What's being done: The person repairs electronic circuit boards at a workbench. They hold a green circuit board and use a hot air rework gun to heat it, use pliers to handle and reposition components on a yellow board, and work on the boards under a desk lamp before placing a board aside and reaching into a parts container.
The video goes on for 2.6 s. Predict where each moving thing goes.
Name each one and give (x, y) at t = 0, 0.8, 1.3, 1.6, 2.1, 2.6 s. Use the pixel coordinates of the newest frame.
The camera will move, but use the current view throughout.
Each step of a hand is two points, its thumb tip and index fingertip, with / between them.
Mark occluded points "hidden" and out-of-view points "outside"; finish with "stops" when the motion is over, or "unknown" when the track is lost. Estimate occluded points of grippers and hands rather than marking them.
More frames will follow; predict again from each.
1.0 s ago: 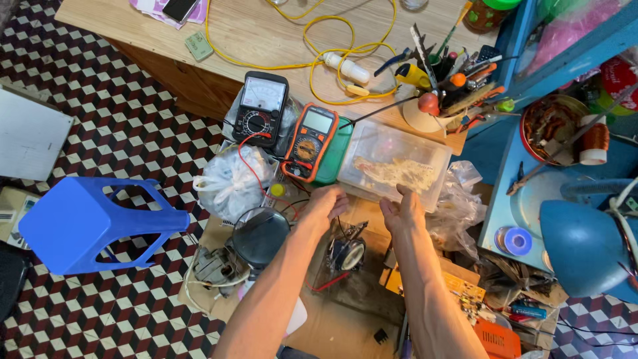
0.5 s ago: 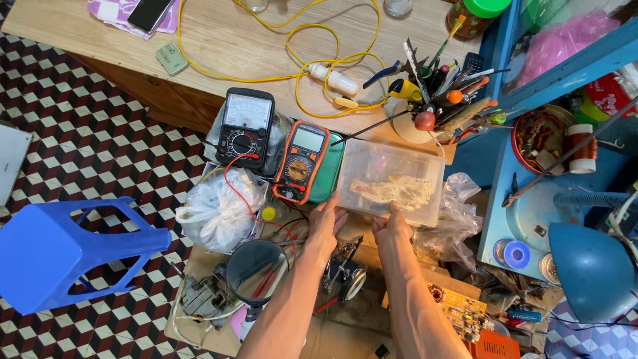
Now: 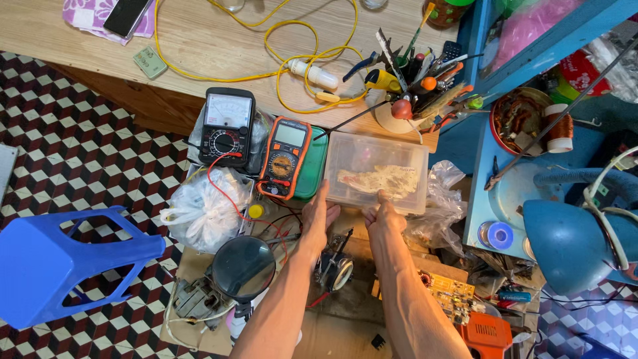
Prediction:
translucent plastic parts box lid: (377, 173) (397, 130) (397, 128) (398, 129) (389, 151) (372, 175)
left hand: (327, 178)/(325, 184) (321, 186)/(320, 184) (336, 224)/(323, 186) (333, 230)/(322, 187) (330, 218)/(321, 182) (341, 186)/(323, 189)
right hand: (380, 183)/(379, 201) (424, 122)/(417, 134) (423, 122)/(422, 133) (423, 120)/(420, 133) (414, 161)/(410, 171) (392, 208)/(387, 193)

